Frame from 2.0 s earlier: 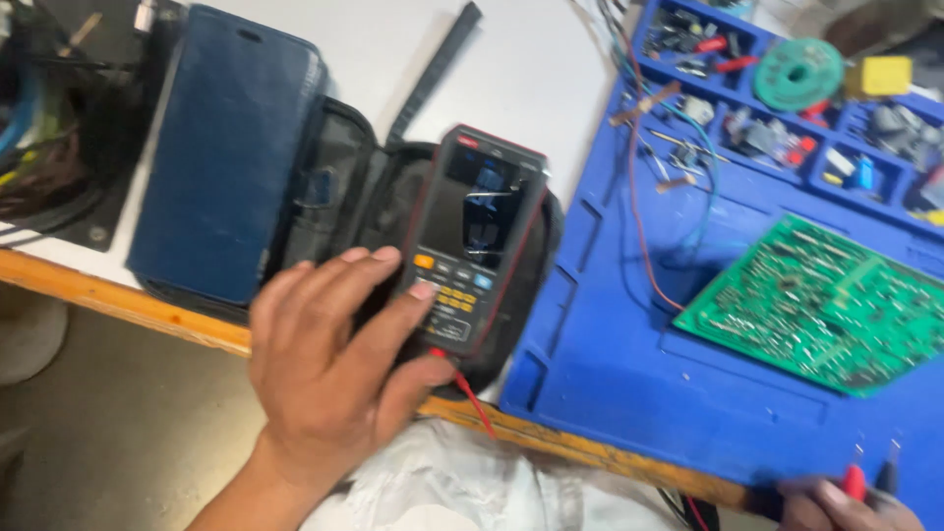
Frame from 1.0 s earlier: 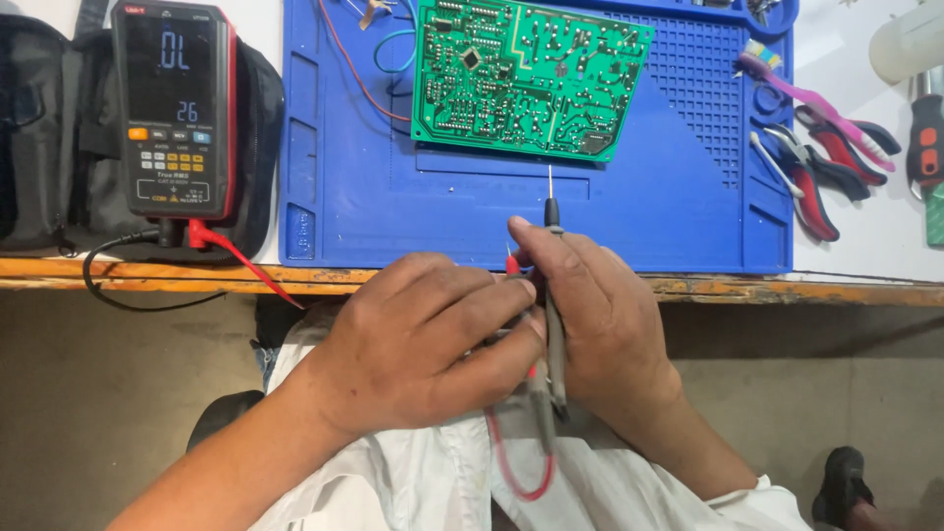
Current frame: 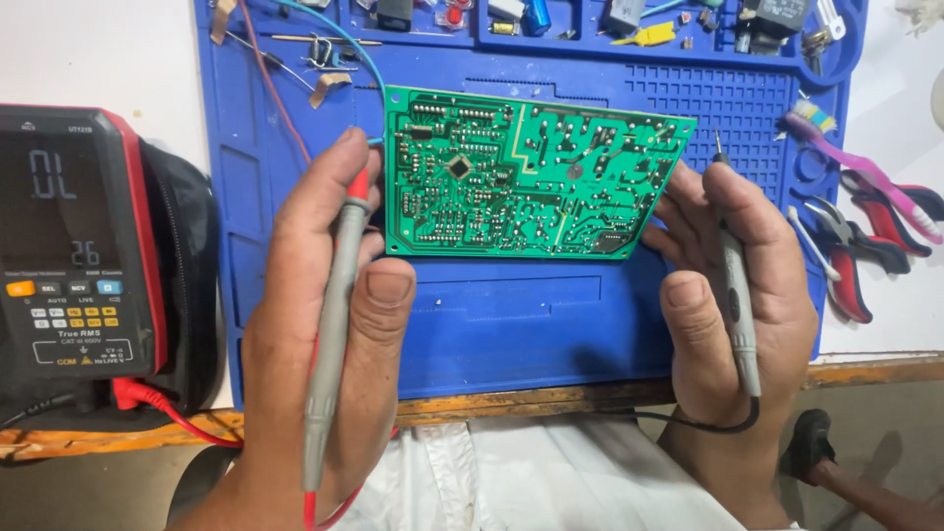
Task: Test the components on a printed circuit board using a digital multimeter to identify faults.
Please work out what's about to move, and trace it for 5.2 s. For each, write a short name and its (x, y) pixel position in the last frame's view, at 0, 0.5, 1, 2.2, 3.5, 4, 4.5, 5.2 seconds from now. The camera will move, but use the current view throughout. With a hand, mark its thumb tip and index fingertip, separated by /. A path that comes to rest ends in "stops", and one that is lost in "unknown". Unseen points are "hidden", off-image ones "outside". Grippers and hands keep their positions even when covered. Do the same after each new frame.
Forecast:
green and white circuit board: (531, 176) (560, 206) (553, 262) (541, 284) (551, 179) (561, 178) (560, 187) (570, 199)
red and grey multimeter probe: (333, 317) (304, 340) (305, 384) (320, 408) (338, 313) (341, 314) (440, 368) (436, 330)
black and grey multimeter probe: (736, 288) (757, 301) (758, 338) (747, 348) (752, 230) (787, 252) (690, 338) (702, 341)
left hand: (386, 269)/(350, 145) (358, 350)/(336, 197) (349, 403)/(347, 272) (351, 458)/(348, 314) (401, 276)/(389, 155) (402, 296)/(376, 159) (520, 299)/(517, 241) (534, 258)/(522, 242)
right hand: (684, 280)/(725, 175) (699, 310)/(750, 216) (676, 335)/(713, 323) (673, 353)/(695, 338) (692, 191)/(720, 125) (749, 220)/(776, 127) (652, 327)/(657, 271) (661, 316)/(652, 284)

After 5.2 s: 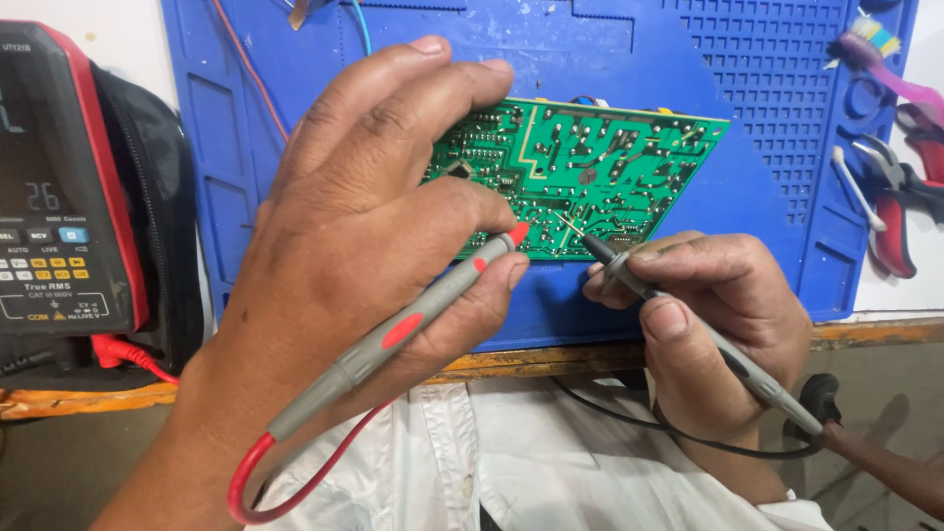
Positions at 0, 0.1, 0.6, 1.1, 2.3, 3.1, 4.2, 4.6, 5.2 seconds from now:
green and white circuit board: (555, 180) (553, 181) (549, 185) (543, 183) (552, 201) (554, 183) (551, 172) (544, 172) (553, 179)
red and grey multimeter probe: (406, 327) (403, 330) (405, 331) (409, 325) (515, 275) (422, 287) (436, 258) (446, 255) (508, 232)
black and grey multimeter probe: (702, 333) (702, 334) (702, 335) (704, 330) (705, 252) (693, 333) (665, 326) (664, 322) (675, 279)
left hand: (514, 246)/(502, 228) (512, 246)/(500, 232) (505, 239)/(494, 232) (505, 243)/(492, 227) (557, 255)/(514, 247) (523, 242)/(515, 221) (537, 216)/(520, 219) (539, 219)/(512, 220) (558, 229)/(512, 232)
right hand: (658, 307)/(651, 269) (659, 307)/(651, 271) (658, 308)/(651, 271) (654, 299)/(644, 266) (721, 258)/(693, 222) (657, 299)/(651, 271) (624, 295)/(621, 266) (623, 286)/(620, 264) (657, 257)/(654, 233)

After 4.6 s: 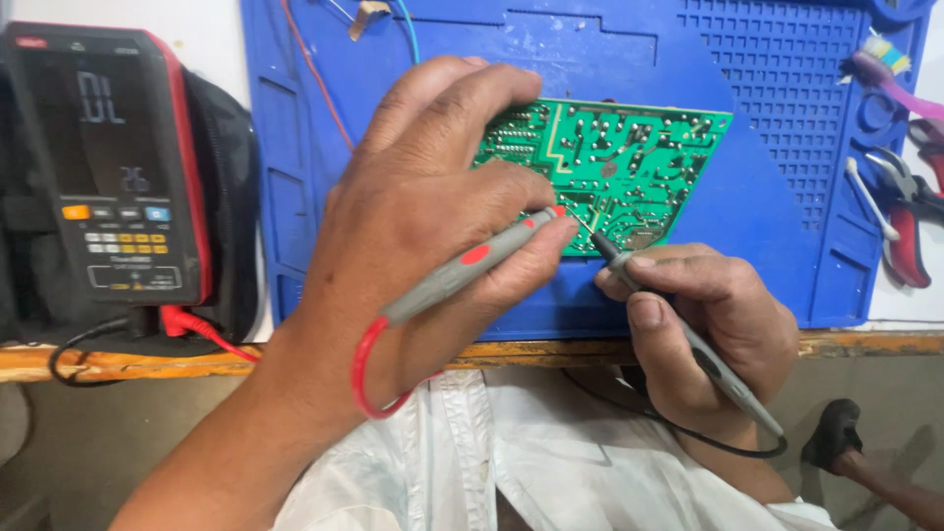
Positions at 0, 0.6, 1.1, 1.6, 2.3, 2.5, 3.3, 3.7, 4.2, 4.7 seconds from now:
green and white circuit board: (575, 177) (582, 185) (592, 186) (592, 194) (606, 173) (613, 171) (607, 169) (602, 168) (600, 172) (598, 176)
red and grey multimeter probe: (475, 255) (536, 236) (543, 238) (541, 248) (463, 243) (461, 243) (476, 240) (476, 235) (476, 235) (486, 235)
black and grey multimeter probe: (687, 333) (698, 293) (704, 301) (713, 315) (698, 338) (693, 333) (688, 329) stops
left hand: (569, 222)/(541, 224) (587, 234)/(539, 237) (593, 239)/(547, 235) (596, 244)/(544, 242) (574, 199)/(562, 199) (578, 199)/(561, 198) (582, 198)/(563, 210) (576, 200)/(553, 219) (576, 201)/(554, 214) (582, 204)/(553, 222)
right hand: (646, 296)/(643, 274) (680, 270)/(677, 246) (681, 270)/(681, 248) (683, 276)/(679, 257) (652, 305)/(652, 274) (648, 308)/(647, 271) (644, 310)/(645, 267) (643, 306)/(646, 265) stops

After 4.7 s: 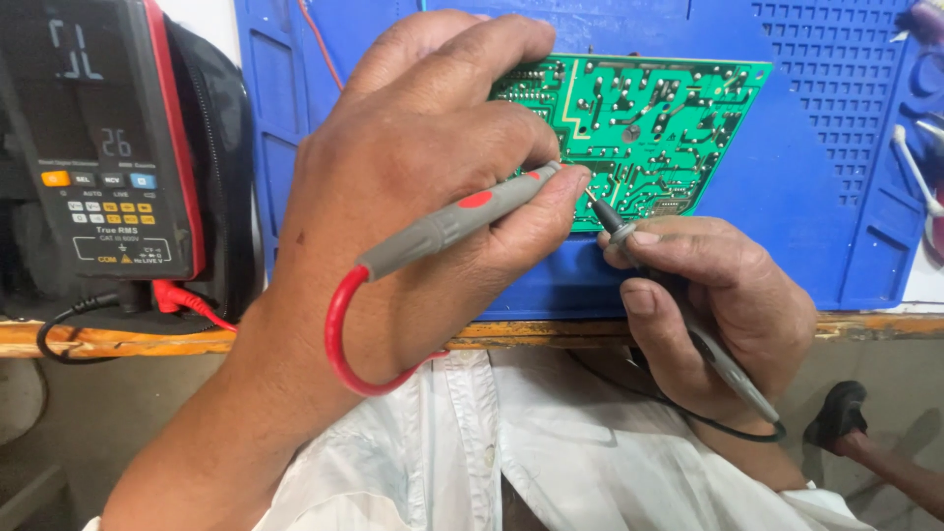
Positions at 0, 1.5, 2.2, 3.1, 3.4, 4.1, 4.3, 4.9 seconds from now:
green and white circuit board: (593, 143) (591, 170) (592, 147) (617, 159) (611, 172) (614, 281) (595, 284) (634, 198)
red and grey multimeter probe: (466, 211) (444, 224) (395, 341) (381, 334) (377, 350) (356, 473) (351, 483) (353, 378)
black and grey multimeter probe: (684, 313) (687, 326) (734, 334) (823, 327) (832, 324) (864, 421) (819, 404) (834, 347)
left hand: (573, 176)/(543, 197) (559, 197)/(549, 199) (514, 258)/(501, 218) (514, 264)/(504, 213) (506, 280)/(503, 217) (438, 464)/(441, 374) (424, 476)/(437, 386) (488, 319)/(493, 234)
right hand: (637, 285)/(640, 246) (638, 297)/(650, 264) (697, 309)/(715, 268) (793, 309)/(817, 257) (805, 320)/(827, 251) (866, 444)/(889, 370) (821, 380)/(761, 333) (813, 368)/(829, 272)

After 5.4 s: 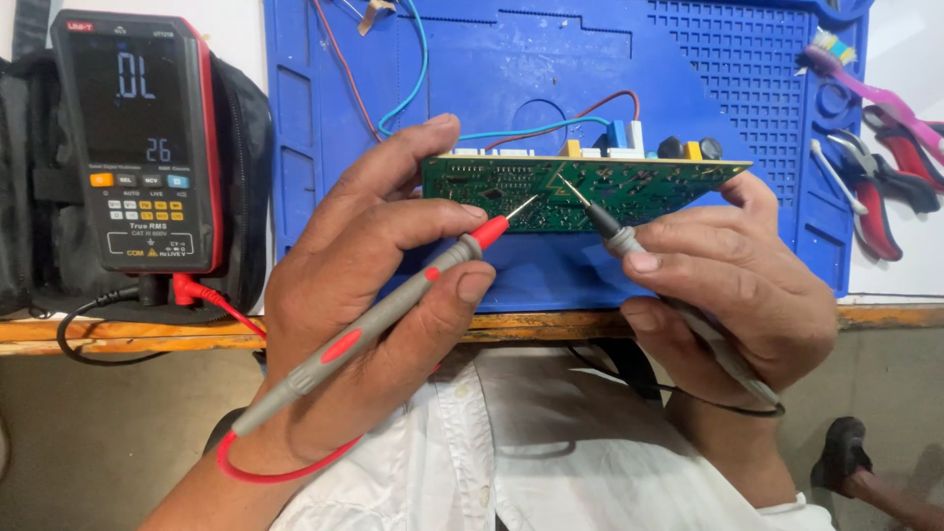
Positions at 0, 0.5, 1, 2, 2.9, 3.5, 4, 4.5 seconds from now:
green and white circuit board: (578, 189) (576, 189) (579, 205) (547, 287) (544, 291) (540, 295) (561, 256) (534, 158)
red and grey multimeter probe: (369, 324) (367, 323) (359, 345) (352, 440) (359, 436) (355, 443) (334, 393) (335, 275)
black and grey multimeter probe: (684, 304) (679, 304) (806, 310) (729, 344) (728, 344) (723, 347) (748, 290) (722, 227)
left hand: (478, 272)/(476, 217) (475, 275)/(476, 220) (467, 291)/(471, 235) (418, 444)/(437, 385) (421, 440)/(442, 381) (416, 448)/(437, 387) (410, 384)/(425, 320) (427, 231)/(432, 190)
right hand: (633, 301)/(637, 273) (634, 297)/(641, 273) (830, 370)/(779, 275) (680, 352)/(731, 310) (679, 359)/(724, 310) (669, 362)/(719, 314) (715, 294)/(744, 237) (681, 205)/(712, 137)

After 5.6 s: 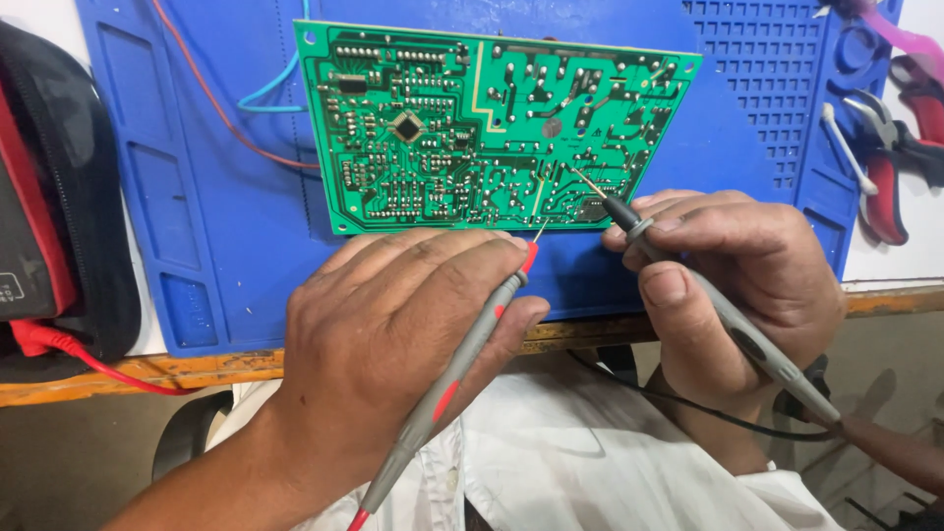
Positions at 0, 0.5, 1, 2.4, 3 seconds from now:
red and grey multimeter probe: (454, 376) (454, 363) (449, 353) (512, 318) (506, 329)
black and grey multimeter probe: (723, 313) (721, 316) (724, 330) (692, 219) hidden
left hand: (541, 298)/(520, 259) (541, 284)/(515, 244) (533, 271)/(514, 242) (561, 272)/(513, 279) (556, 286)/(512, 281)
right hand: (664, 267)/(673, 235) (663, 273)/(674, 241) (647, 279)/(649, 267) (701, 217)/(673, 232) unknown

